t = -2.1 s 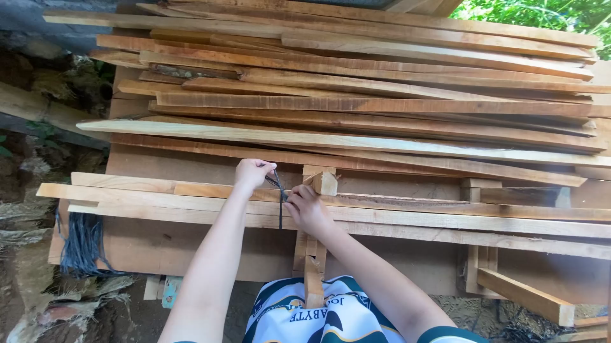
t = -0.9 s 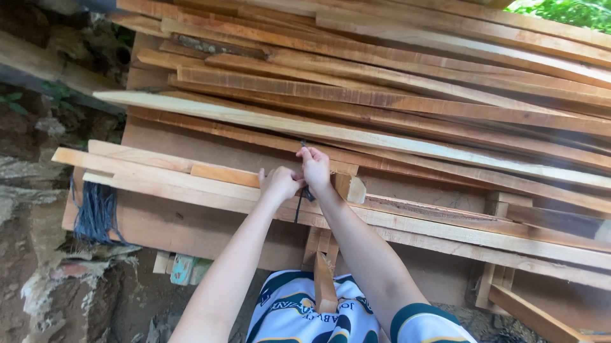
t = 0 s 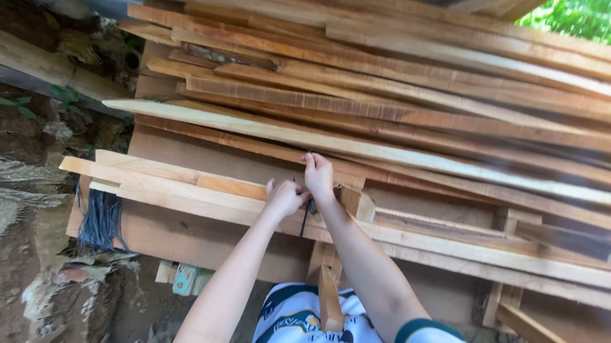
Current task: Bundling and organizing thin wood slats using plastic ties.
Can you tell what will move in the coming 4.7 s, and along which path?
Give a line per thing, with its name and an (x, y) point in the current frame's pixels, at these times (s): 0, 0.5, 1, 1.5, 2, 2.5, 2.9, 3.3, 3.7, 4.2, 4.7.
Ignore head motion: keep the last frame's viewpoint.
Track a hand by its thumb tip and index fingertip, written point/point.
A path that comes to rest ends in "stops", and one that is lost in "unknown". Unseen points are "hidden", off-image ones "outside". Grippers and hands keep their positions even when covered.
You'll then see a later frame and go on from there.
black plastic tie: (310, 204) (302, 214) (301, 212) (302, 218) (298, 213) stops
bundle of thin wood slats: (368, 232) (366, 229) (365, 225) (367, 233) (366, 233) (366, 237) (370, 239) (369, 243) (356, 243) stops
left hand: (309, 182)/(306, 188) (284, 227)/(285, 240) (285, 212)/(284, 219) (270, 200)/(282, 209) (301, 245)/(292, 198) (296, 238)/(295, 191) (300, 247)/(293, 213) (305, 248)/(293, 212) (260, 249)/(254, 231) (136, 242)/(138, 237) (111, 220)/(114, 217)
right hand: (303, 157)/(296, 165) (284, 191)/(306, 204) (282, 196)/(306, 199) (276, 200)/(309, 199) (349, 263)/(366, 213) (356, 256)/(365, 209) (355, 253)/(367, 206) (350, 250)/(365, 203) (281, 245)/(284, 212) (142, 242)/(154, 220) (133, 222)/(138, 214)

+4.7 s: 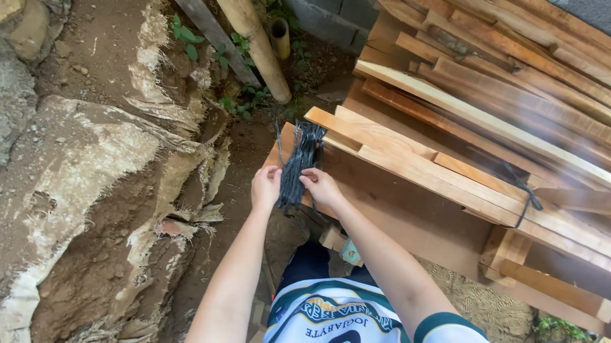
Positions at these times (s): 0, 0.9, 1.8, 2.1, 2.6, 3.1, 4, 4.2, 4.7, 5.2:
black plastic tie: (280, 152) (225, 108) (357, 178) (428, 198) (580, 276) (581, 306) outside outside (573, 299) (595, 317)
bundle of thin wood slats: (573, 236) (573, 236) (573, 236) (573, 236) (573, 236) (573, 236) (573, 236) (573, 236) (586, 255) (592, 259)
left hand: (280, 172)/(278, 170) (232, 123)/(233, 122) (288, 201)/(291, 199) (313, 215)/(318, 190) (478, 241)/(483, 233) outside (543, 274)/(573, 241) (548, 276)/(577, 241) (602, 274)/(579, 241) (606, 281)/(570, 258)
right hand: (301, 179)/(302, 173) (290, 182)/(287, 167) (375, 143)/(363, 145) (443, 151)/(427, 149) (605, 254)/(589, 246) outside/(601, 293) outside/(610, 264) outside (603, 297)/(567, 284) outside/(586, 286)

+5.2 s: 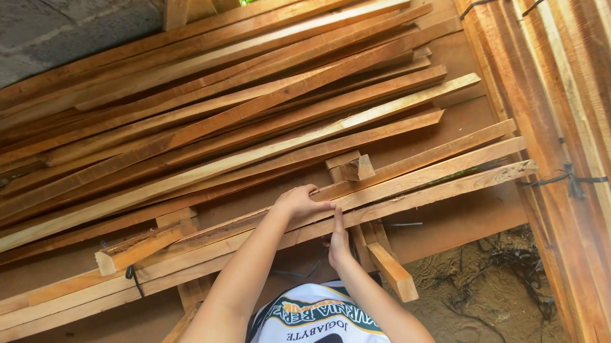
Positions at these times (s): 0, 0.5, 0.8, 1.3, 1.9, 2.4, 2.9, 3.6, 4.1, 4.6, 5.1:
black plastic tie: (323, 255) (320, 253) (318, 255) hidden hidden (348, 256) (302, 252) (330, 268) (321, 269) (313, 240) (308, 203)
left hand: (331, 205)/(318, 193) (331, 206)/(318, 194) (319, 238)/(315, 186) (319, 238)/(317, 190) (315, 239)/(314, 194) (329, 236)/(316, 188) (306, 221)/(320, 223) (257, 206)/(261, 203) (301, 192)/(293, 200) (309, 180)/(312, 195) (296, 186)/(307, 194)
right hand: (340, 202)/(326, 218) (340, 198)/(336, 212) (341, 193)/(340, 203) (346, 194)/(339, 206) (341, 197)/(334, 213) (337, 227)/(338, 247) (307, 274)/(309, 268) (316, 228)/(320, 227) (316, 228)/(320, 226) (317, 250)/(311, 258) (303, 168)/(300, 181)

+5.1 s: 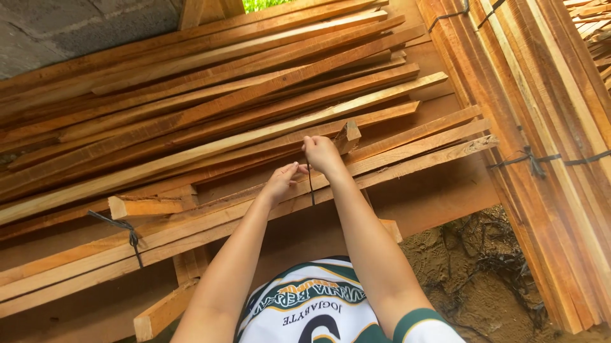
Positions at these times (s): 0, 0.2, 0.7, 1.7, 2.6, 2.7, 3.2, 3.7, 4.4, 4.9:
black plastic tie: (309, 176) (303, 176) (303, 159) (289, 152) (307, 171) (306, 170) (304, 176) (305, 170) (310, 183) (309, 176)
left hand: (298, 162)/(309, 171) (298, 163)/(306, 172) (295, 154)/(302, 164) (319, 154)/(323, 155) (307, 175)/(308, 173) (306, 175)/(308, 173) (305, 166)/(306, 173) (297, 162)/(304, 173) (300, 160)/(302, 176) (296, 158)/(302, 171)
right hand: (304, 140)/(302, 154) (300, 126)/(288, 139) (308, 173)/(305, 172) (310, 175)/(311, 177) (308, 169)/(315, 170) (314, 179)/(307, 166) (311, 184)/(307, 179) (311, 164)/(307, 172) (314, 193)/(315, 196) (310, 173)/(314, 182)

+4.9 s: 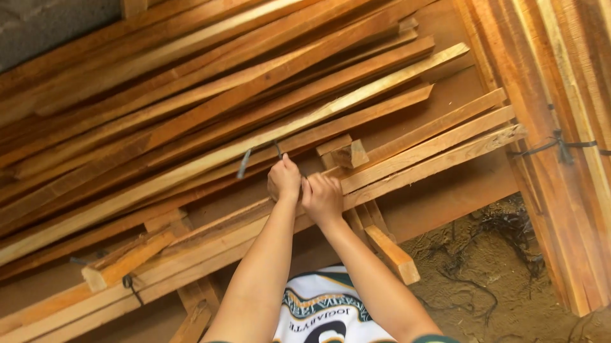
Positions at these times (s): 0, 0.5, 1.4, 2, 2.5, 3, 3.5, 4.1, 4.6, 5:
black plastic tie: (302, 178) (297, 173) (302, 182) (306, 189) (305, 186) (306, 187) (303, 181) (293, 157) (304, 183) (304, 186)
left hand: (285, 156)/(293, 168) (282, 151)/(294, 164) (288, 163)/(291, 174) (293, 159)/(299, 163) (299, 154)/(303, 165) (287, 163)/(298, 179) (286, 148)/(291, 155) (290, 155)/(295, 158) (285, 151)/(292, 156) (286, 175)/(291, 184)
right hand: (302, 180)/(308, 189) (304, 155)/(308, 167) (314, 162)/(309, 177) (309, 205)/(310, 211) (308, 205)/(309, 211) (308, 203)/(309, 209) (308, 192)/(306, 200) (299, 143)/(294, 161) (303, 202)/(303, 205) (303, 199)/(303, 205)

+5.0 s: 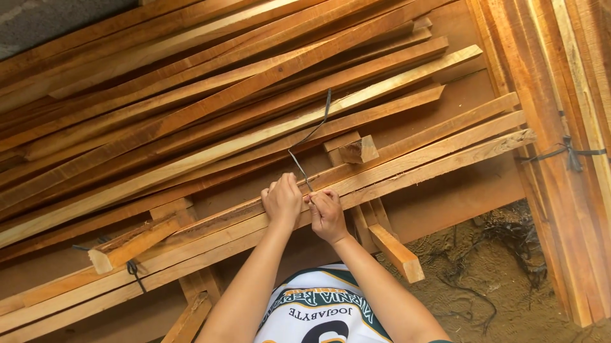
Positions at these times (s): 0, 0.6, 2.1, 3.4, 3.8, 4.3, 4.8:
left hand: (291, 176)/(295, 185) (308, 176)/(302, 180) (290, 153)/(299, 157) (312, 180)/(312, 177) (313, 181)/(314, 179) (313, 180)/(314, 177) (291, 182)/(292, 180)
right hand: (308, 201)/(307, 207) (310, 204)/(309, 209) (303, 179)/(303, 176) (319, 184)/(311, 178) (319, 184)/(315, 188) (309, 194)/(316, 190) (323, 197)/(326, 198)

